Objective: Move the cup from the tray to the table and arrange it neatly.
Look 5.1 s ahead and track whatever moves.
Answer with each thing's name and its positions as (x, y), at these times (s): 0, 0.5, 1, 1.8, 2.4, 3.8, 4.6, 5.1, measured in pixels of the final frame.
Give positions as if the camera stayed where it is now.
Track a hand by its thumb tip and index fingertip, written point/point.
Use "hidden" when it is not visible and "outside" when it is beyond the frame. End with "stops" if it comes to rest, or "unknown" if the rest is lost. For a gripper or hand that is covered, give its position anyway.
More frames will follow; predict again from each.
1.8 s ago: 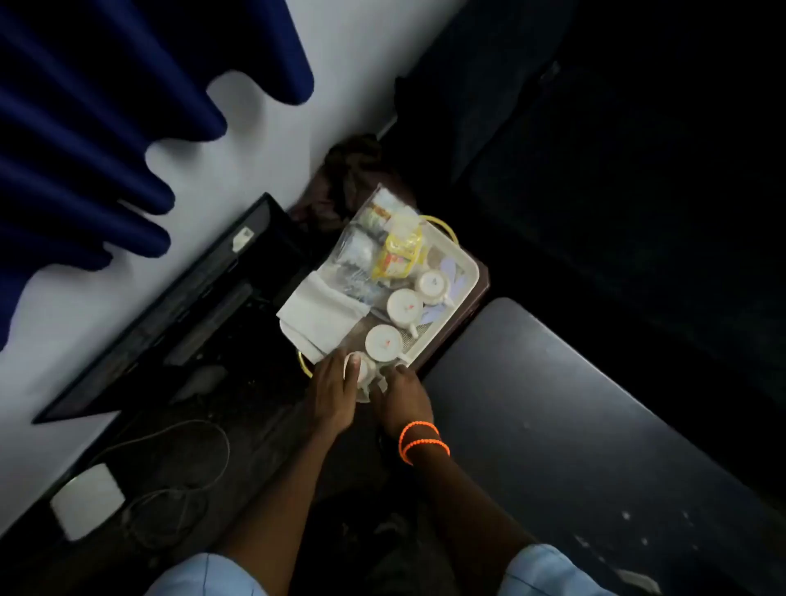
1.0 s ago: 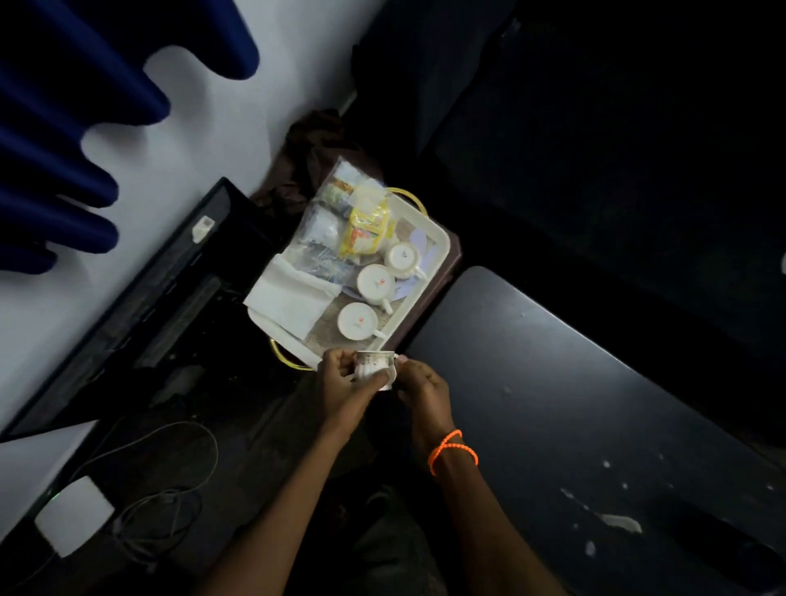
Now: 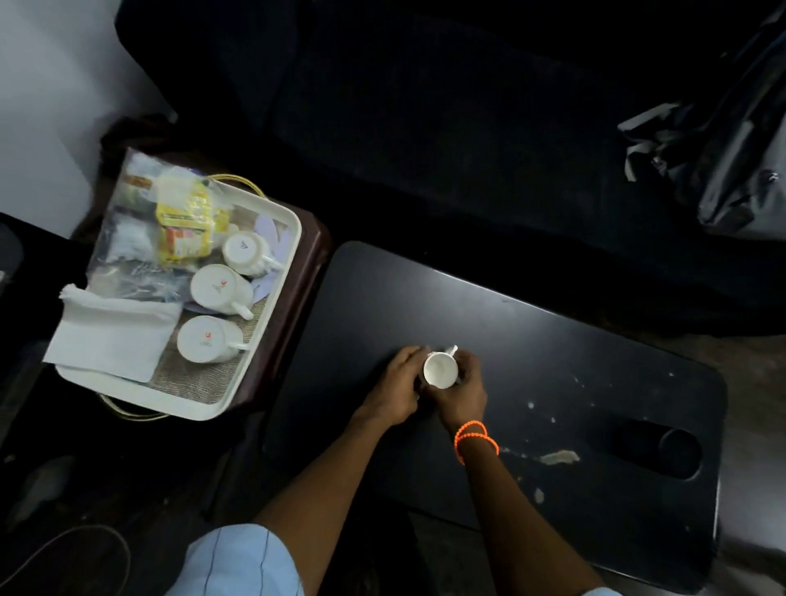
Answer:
white mug: (206, 340) (211, 337) (210, 341) (502, 401) (477, 385) stops
white mug: (219, 289) (219, 289) (219, 289) (219, 289) (219, 289) (373, 341) (401, 354) (406, 355)
left hand: (410, 394)/(422, 347) (212, 339)/(181, 327) (185, 324)/(191, 330) (503, 403)/(497, 383) (462, 396)/(471, 379) (356, 361)/(361, 332) (371, 351)/(366, 324) (231, 240)/(235, 239)
right hand: (417, 384)/(448, 358) (250, 351)/(263, 331) (205, 330)/(210, 332) (479, 411)/(515, 411) (458, 395)/(486, 392) (355, 368)/(385, 332) (390, 374)/(398, 317) (262, 278)/(282, 237)

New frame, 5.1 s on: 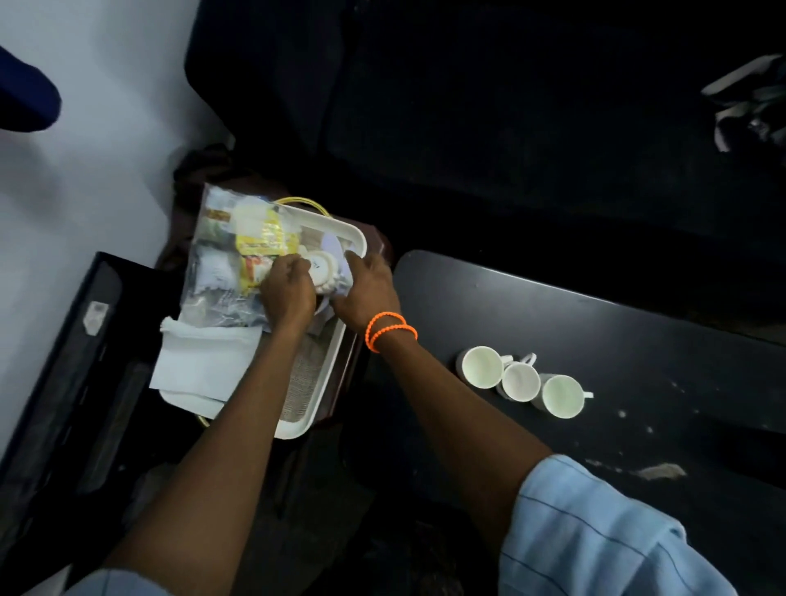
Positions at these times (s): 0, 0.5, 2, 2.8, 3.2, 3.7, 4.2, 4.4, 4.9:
white mug: (560, 396) (560, 396) (560, 396) (591, 433) (620, 501) (625, 515) (633, 516) stops
white scalloped teacup: (321, 270) (360, 287) (488, 407) (488, 407) (488, 407) (488, 407) (488, 407) (495, 410) (525, 488)
left hand: (304, 263)/(305, 261) (345, 286)/(347, 282) (543, 460)/(548, 464) (589, 468)/(580, 413) (618, 534)/(622, 479) (599, 532)/(602, 493) (477, 417)/(462, 396) (499, 417)/(513, 408) (527, 498)/(524, 471)
right hand: (334, 298)/(349, 255) (368, 289)/(384, 279) (584, 426)/(589, 384) (595, 464)/(602, 422) (618, 532)/(624, 492) (632, 543)/(638, 503) (508, 457)/(510, 421) (495, 445)/(504, 408) (523, 518)/(534, 481)

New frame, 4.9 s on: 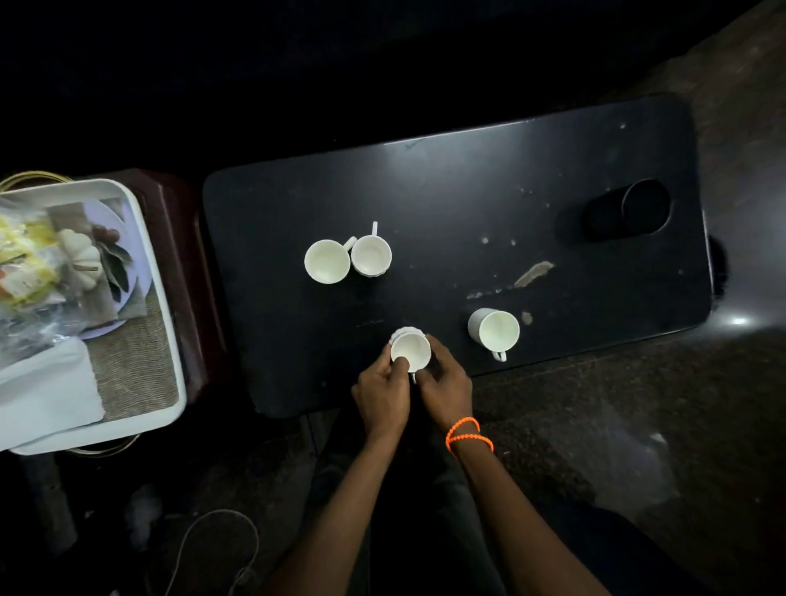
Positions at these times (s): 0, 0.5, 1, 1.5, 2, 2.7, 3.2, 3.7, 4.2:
small white teacup: (371, 256) (371, 256) (371, 256) (423, 237) (469, 238) stops
white mug: (327, 262) (327, 262) (327, 262) (327, 262) (327, 262) (327, 263) (381, 247) (384, 247) (389, 244)
left hand: (401, 360)/(403, 337) (406, 366)/(402, 341) (377, 285)/(354, 229) (430, 240)/(413, 235) (472, 251)/(455, 224) (326, 249)/(309, 242) (382, 257)/(372, 239) (413, 259)/(366, 224) (401, 268)/(375, 225)
right hand: (418, 375)/(420, 340) (420, 377)/(425, 342) (394, 285)/(398, 255) (436, 256)/(430, 227) (482, 253)/(475, 227) (350, 287)/(345, 270) (390, 260)/(391, 230) (450, 242)/(473, 225) (447, 243)/(470, 231)

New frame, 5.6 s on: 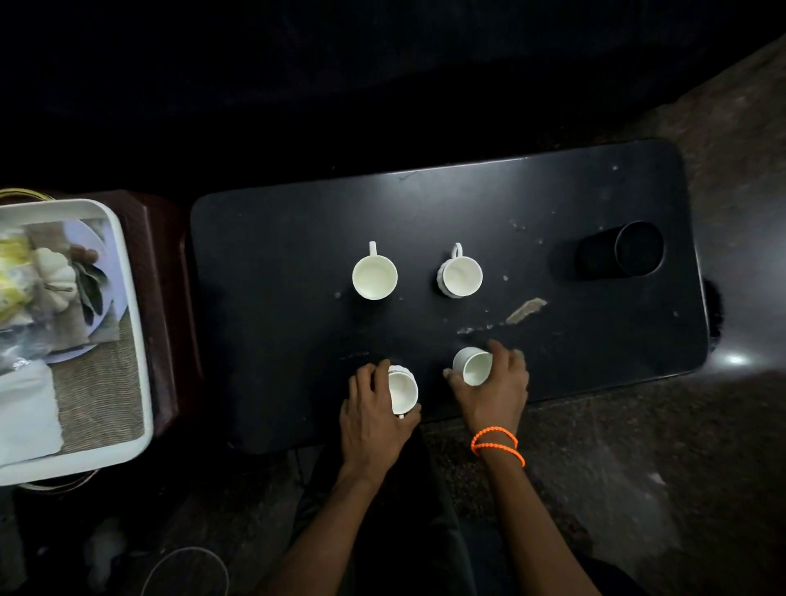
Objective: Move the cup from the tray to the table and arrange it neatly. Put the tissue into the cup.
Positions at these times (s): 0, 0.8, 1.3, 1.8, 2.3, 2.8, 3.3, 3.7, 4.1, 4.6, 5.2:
white tissue paper: (28, 412) (28, 412) (28, 412) (14, 411) (116, 357) (211, 270) (471, 209) (672, 250) (669, 260) (640, 248) (647, 261)
dark glass tumbler: (623, 251) (623, 251) (623, 251) (623, 251) (623, 251) (623, 251) (623, 251) (623, 251) (623, 251) (623, 251) (626, 268)
left hand: (420, 413)/(387, 367) (52, 384)/(44, 373) outside outside outside/(26, 384) (178, 273)/(178, 266) (465, 215)/(459, 209) (685, 272)/(688, 257) (685, 257)/(681, 260) (623, 206)/(613, 241) (640, 229)/(628, 246)
right hand: (446, 374)/(488, 347) (154, 361)/(168, 317) outside outside (62, 356)/(53, 351) (184, 298)/(185, 259) (499, 234)/(502, 197) (701, 280)/(703, 250) (702, 261)/(691, 249) (673, 247)/(672, 241) (702, 244)/(646, 258)

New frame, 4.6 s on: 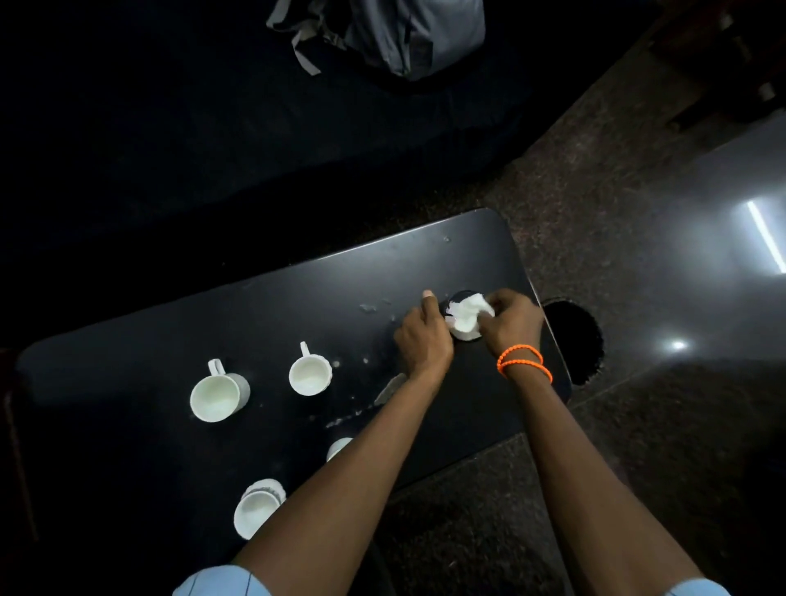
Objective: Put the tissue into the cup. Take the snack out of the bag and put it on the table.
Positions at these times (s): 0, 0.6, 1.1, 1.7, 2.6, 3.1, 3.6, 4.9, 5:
white tissue paper: (468, 315) (468, 330) (428, 393) (421, 391) stops
dark glass tumbler: (462, 312) (459, 336) (422, 392) (401, 391) stops
left hand: (423, 291)/(436, 317) (439, 310)/(450, 319) (398, 379)/(399, 372) (349, 371)/(363, 364) outside outside outside outside outside
right hand: (483, 314)/(485, 308) (499, 312)/(471, 325) (467, 375)/(435, 382) (444, 361)/(443, 358) outside outside outside (11, 481)/(17, 473) outside

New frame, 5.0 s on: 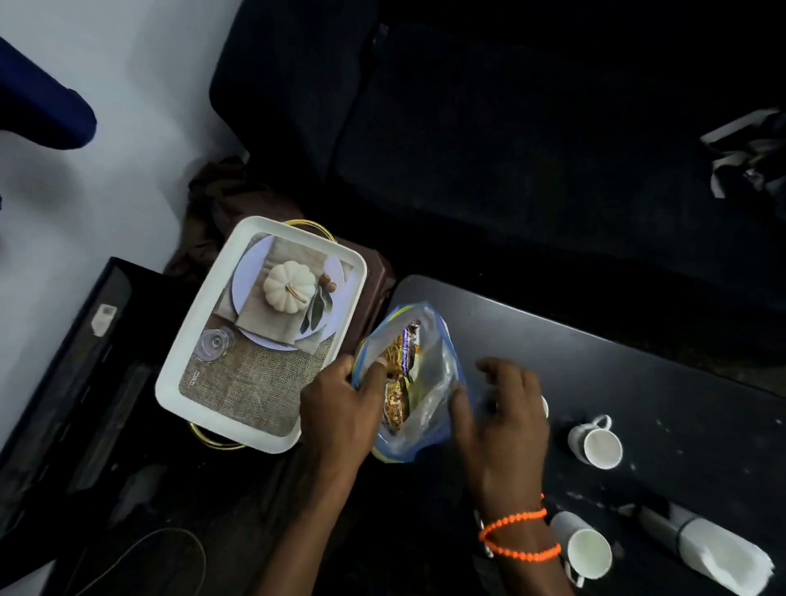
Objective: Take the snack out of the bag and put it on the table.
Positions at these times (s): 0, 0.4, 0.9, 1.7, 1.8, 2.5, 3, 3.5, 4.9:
clear zip bag with blue seal: (408, 382) (397, 384) (355, 389) (392, 401) (392, 400) (370, 393) (385, 407) (353, 405) outside
purple and gold snack packet: (403, 350) (386, 356) (466, 311) (436, 350) (436, 350) hidden hidden hidden hidden
green snack packet: (395, 402) (375, 399) (352, 408) hidden hidden (450, 349) stops
yellow snack packet: hidden hidden (372, 376) (384, 372) (378, 370) (371, 395) (364, 387) (358, 380) (563, 501)
left hand: (378, 361)/(355, 398) (348, 356)/(347, 391) (306, 351)/(298, 394) (353, 361)/(344, 396) (349, 362)/(344, 397) (330, 356)/(326, 387) (355, 361)/(350, 395) (315, 354)/(321, 366) outside
right hand: (459, 390)/(474, 370) (390, 357)/(399, 346) (468, 339)/(480, 311) (378, 405)/(381, 377) (372, 400)/(374, 377) (440, 370)/(472, 361) unknown

